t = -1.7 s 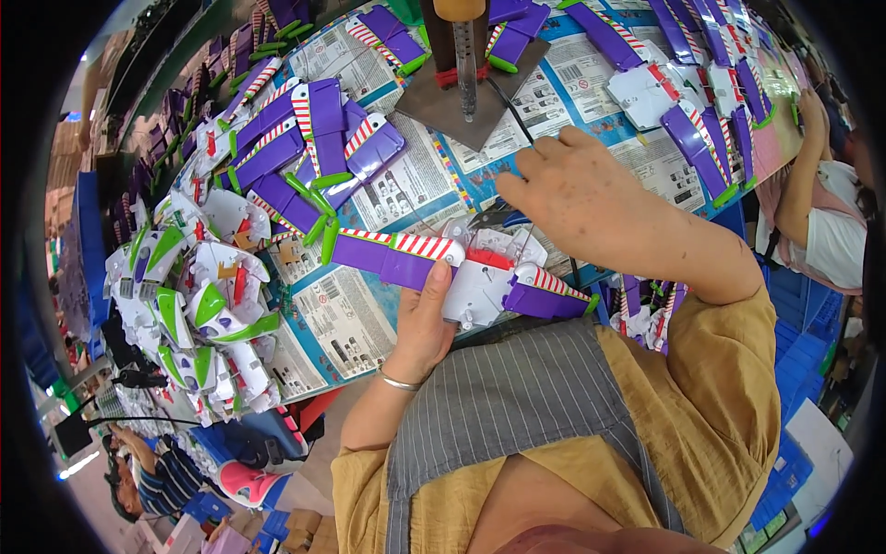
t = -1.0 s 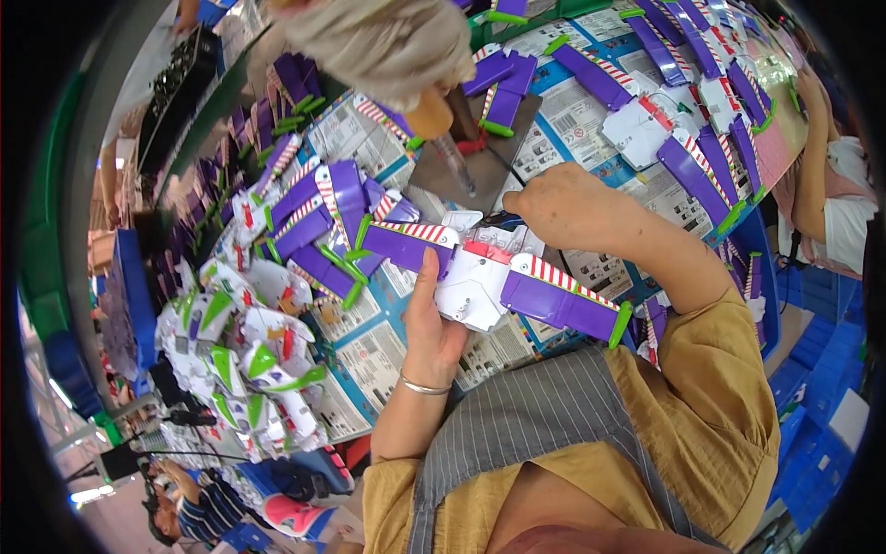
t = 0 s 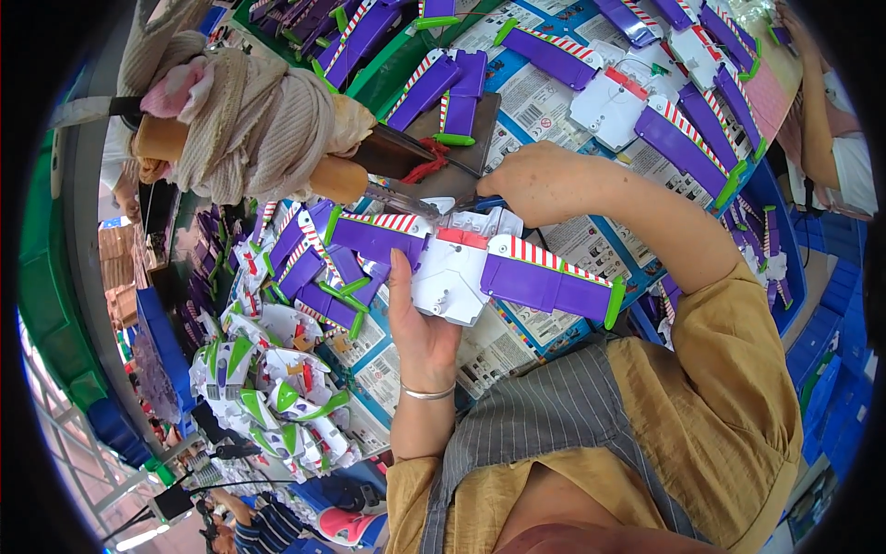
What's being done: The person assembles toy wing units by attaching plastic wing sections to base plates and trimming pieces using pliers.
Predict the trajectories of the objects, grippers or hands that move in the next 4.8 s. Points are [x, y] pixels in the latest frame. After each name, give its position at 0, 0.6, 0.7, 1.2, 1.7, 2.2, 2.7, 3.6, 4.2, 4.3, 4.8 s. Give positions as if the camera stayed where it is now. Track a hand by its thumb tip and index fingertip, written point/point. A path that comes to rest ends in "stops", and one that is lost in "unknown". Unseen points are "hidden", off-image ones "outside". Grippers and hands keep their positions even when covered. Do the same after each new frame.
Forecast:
blue-handled pliers: [482, 204] [494, 208] [500, 224] [514, 260] [522, 302] [535, 285] [729, 86] [730, 49] [463, 65] [459, 64] [662, 159]
white toy unit with two purple wings: [453, 270] [469, 272] [478, 289] [518, 325] [526, 347] [528, 335] [641, 111] [626, 70] stops
white base plate with red latch: [295, 374] [295, 374] [295, 374] [295, 374] [295, 374] [295, 374] [296, 369] [298, 361] [288, 363] [387, 355] [430, 326]
purple wing with striped edge and green tip: [422, 89] [422, 89] [422, 89] [422, 89] [422, 89] [422, 89] hidden hidden hidden hidden [552, 181]
left hand: [391, 253]/[420, 227] [405, 268]/[433, 240] [419, 278]/[442, 250] [506, 336]/[492, 295] [505, 348]/[483, 302] [504, 337]/[483, 296] [561, 372]/[566, 317] [302, 380]/[285, 358] [305, 402]/[299, 392] [361, 359]/[352, 347] [521, 340]/[528, 316]
right hand: [521, 207]/[498, 197] [528, 214]/[503, 203] [526, 227]/[514, 214] [575, 255]/[560, 244] [570, 290]/[557, 284] [570, 278]/[562, 266] [703, 82]/[701, 72] [716, 46]/[718, 25] [459, 79]/[454, 42] [458, 72]/[452, 45] [625, 162]/[626, 154]

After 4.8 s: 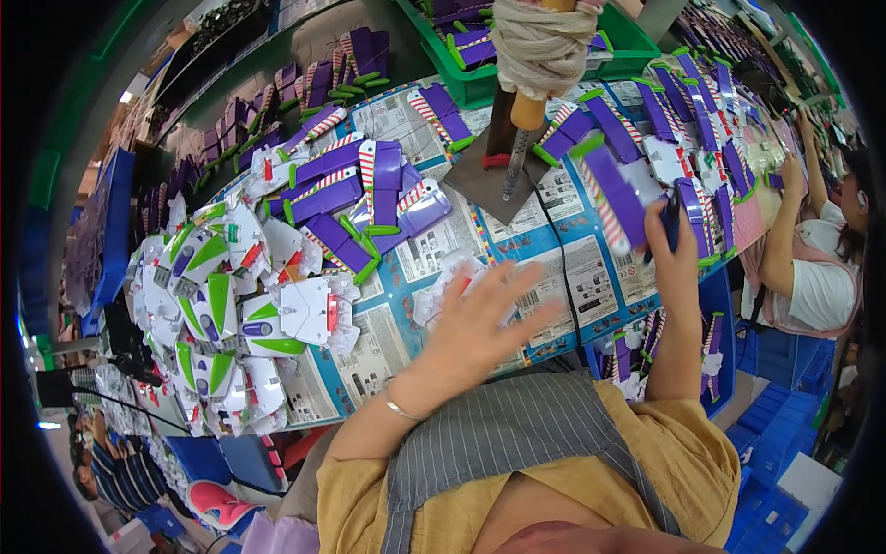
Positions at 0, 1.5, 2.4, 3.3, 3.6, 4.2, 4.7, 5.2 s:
blue-handled pliers: [670, 222] [543, 311] [529, 295] [546, 290] [546, 267] [530, 285] [523, 257] [515, 225]
white base plate with red latch: [446, 291] [468, 303] [464, 311] [458, 311] [459, 310] [457, 310] [454, 281] [448, 241]
purple wing with striped edge and green tip: [613, 198] [522, 302] [525, 322] [528, 335] [527, 336] [526, 334] [516, 322] [514, 293]
left hand: [521, 331]/[547, 303] [470, 312]/[442, 279] [481, 347]/[464, 296] [492, 337]/[466, 303] [491, 339]/[465, 302] [489, 337]/[463, 302] [485, 307]/[463, 274] [473, 265]/[454, 240]
right hand: [645, 216]/[645, 212] [544, 302]/[526, 288] [526, 312]/[508, 278] [546, 285]/[530, 262] [567, 266]/[544, 233] [566, 285]/[552, 269] [551, 254]/[549, 248] [544, 228]/[539, 222]

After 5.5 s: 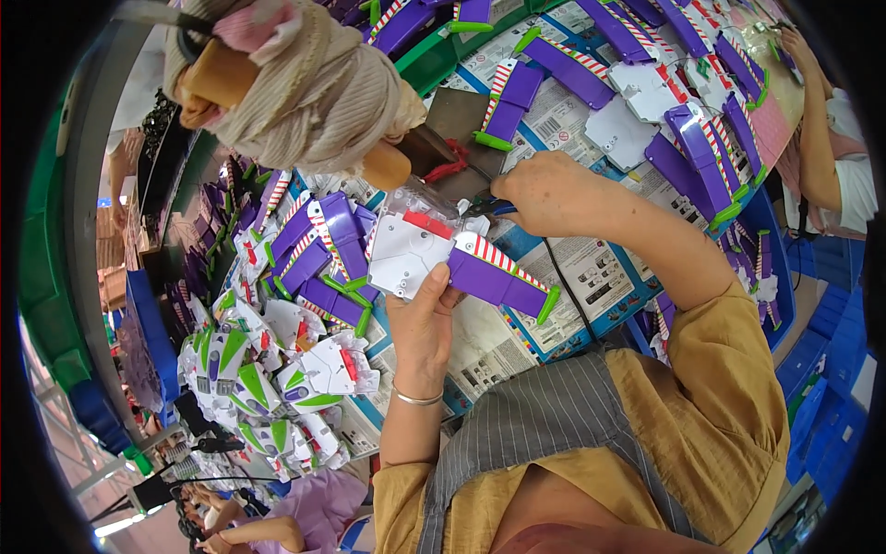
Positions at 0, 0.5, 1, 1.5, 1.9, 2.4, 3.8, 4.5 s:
blue-handled pliers: [487, 206] [486, 205] [485, 207] [487, 206] [532, 268] [516, 273] [508, 305] [515, 283]
white base plate with red latch: [413, 245] [413, 249] [414, 254] [419, 257] [483, 317] [477, 321] [506, 351] [507, 342]
purple wing with striped edge and green tip: [501, 278] [508, 267] [512, 264] [514, 262] [564, 322] [555, 323] [579, 324] [569, 349]
purple wing with striped edge and green tip: [341, 238] [341, 238] [341, 238] [341, 238] [341, 238] [371, 297] [458, 371] [425, 328]
left hand: [441, 269]/[421, 243] [448, 268]/[421, 245] [452, 270]/[428, 249] [456, 271]/[434, 249] [464, 355]/[436, 297] [354, 293]/[323, 275] [458, 354]/[442, 349] [472, 331]/[476, 305]
right hand: [510, 217]/[510, 197] [502, 220]/[508, 199] [504, 221]/[508, 201] [507, 220]/[508, 200] [555, 257]/[555, 253] [542, 270]/[505, 250] [531, 310]/[504, 299] [546, 262]/[534, 258]

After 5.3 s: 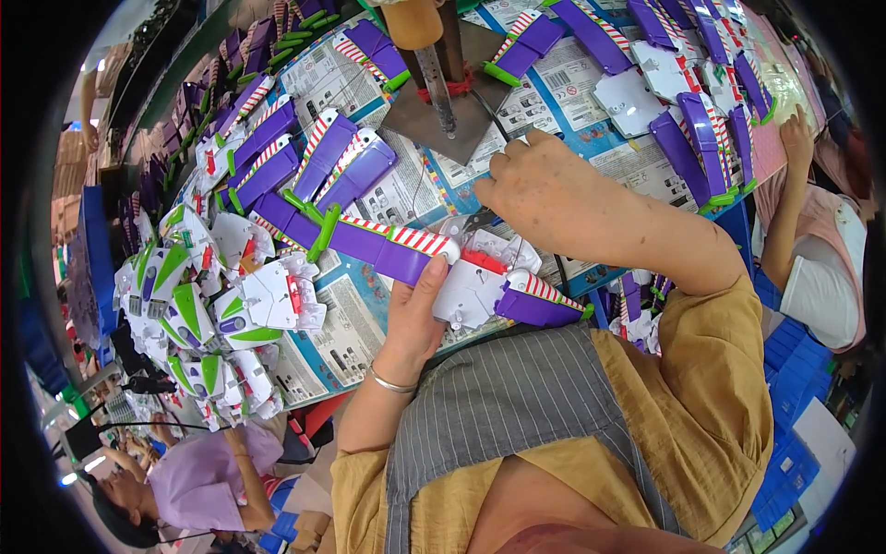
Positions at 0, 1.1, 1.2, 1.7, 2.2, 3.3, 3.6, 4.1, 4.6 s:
blue-handled pliers: [483, 217] [478, 179] [478, 169] [479, 148] [476, 149] [530, 211] [517, 209] [750, 183] [656, 96]
white base plate with red latch: [473, 281] [451, 243] [446, 230] [443, 194] [445, 195] [494, 278] [494, 278] [680, 174] [715, 86]
purple wing with striped edge and green tip: [541, 302] [543, 280] [543, 266] [550, 236] [556, 231] [571, 307] [571, 307] [720, 239] [756, 156]
purple wing with striped edge and green tip: [386, 247] [375, 197] [377, 181] [380, 135] [378, 136] [418, 236] [418, 236] [639, 70] [702, 13]
white base plate with red latch: [274, 295] [274, 295] [274, 295] [274, 295] [274, 295] [274, 295] [282, 294] [385, 274] [404, 264]
left hand: [436, 261]/[441, 239] [405, 205]/[425, 191] [397, 190]/[420, 176] [377, 165]/[414, 147] [376, 169]/[411, 151] [365, 334]/[367, 299] [297, 326]/[297, 284] [393, 305]/[386, 285] [420, 303]/[408, 289]
right hand: [519, 204]/[514, 198] [515, 176]/[510, 169] [511, 167]/[505, 159] [511, 161]/[498, 147] [513, 161]/[496, 149] [560, 212]/[557, 202] [554, 214]/[546, 198] [736, 171]/[726, 156] [672, 112]/[660, 66]

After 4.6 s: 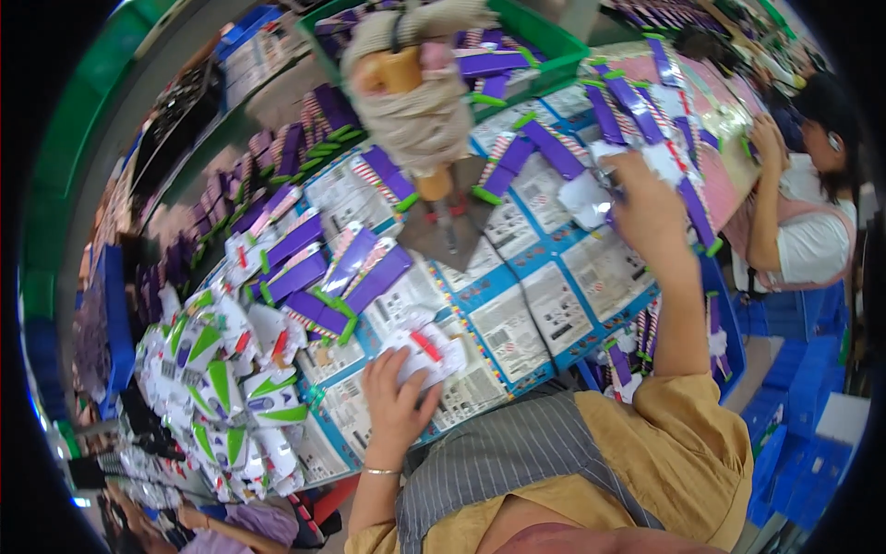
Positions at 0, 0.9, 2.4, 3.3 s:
blue-handled pliers: [611, 187] [611, 292] [509, 335] [494, 329]
white base plate with red latch: [419, 353] [420, 345] [440, 360] [418, 339]
purple wing with striped edge and green tip: [504, 166] [521, 343] [491, 357] [477, 350]
left hand: [433, 387]/[423, 374] [501, 378]/[495, 350] [438, 362]/[413, 320] [455, 357]/[434, 331]
right hand: [626, 197]/[611, 161] [573, 303]/[579, 282] [507, 348]/[471, 328] [499, 333]/[475, 306]

